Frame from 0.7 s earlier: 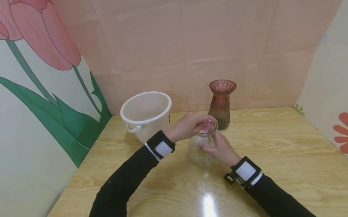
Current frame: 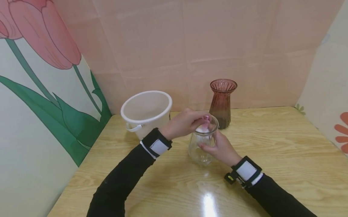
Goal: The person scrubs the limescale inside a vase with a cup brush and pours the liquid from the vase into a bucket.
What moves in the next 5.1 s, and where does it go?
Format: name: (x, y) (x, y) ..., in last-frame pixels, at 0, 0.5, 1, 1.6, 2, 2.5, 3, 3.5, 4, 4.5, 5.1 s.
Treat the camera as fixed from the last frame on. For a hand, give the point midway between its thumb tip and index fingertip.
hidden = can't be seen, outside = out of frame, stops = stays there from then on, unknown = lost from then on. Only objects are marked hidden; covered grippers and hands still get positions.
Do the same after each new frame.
pink cup brush with white sponge head: (204, 126) (204, 126) (203, 122) (200, 120) (197, 118) (195, 115) (186, 102) (183, 98) (187, 108) (188, 111) (188, 117)
left hand: (218, 122) (217, 121) (214, 116) (209, 111) (205, 110) (202, 105) (187, 91) (190, 93) (199, 106) (201, 112) (201, 118)

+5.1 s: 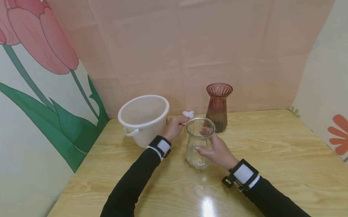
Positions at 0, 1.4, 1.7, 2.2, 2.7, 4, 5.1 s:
pink cup brush with white sponge head: (185, 120) (184, 128) stops
left hand: (197, 121) (191, 139) (190, 143) (190, 143) (189, 140) (125, 109) (130, 111)

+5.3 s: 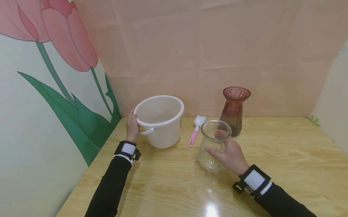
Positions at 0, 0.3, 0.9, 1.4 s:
clear glass vase: (214, 146) (212, 145) (208, 133) (203, 118)
right hand: (220, 141) (218, 139) (211, 123) (202, 110)

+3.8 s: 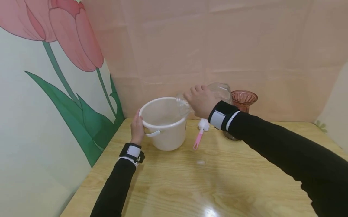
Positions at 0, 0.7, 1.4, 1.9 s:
clear glass vase: (206, 100) (202, 97) (197, 96) (201, 100)
right hand: (201, 103) (197, 97) (192, 98) (196, 99)

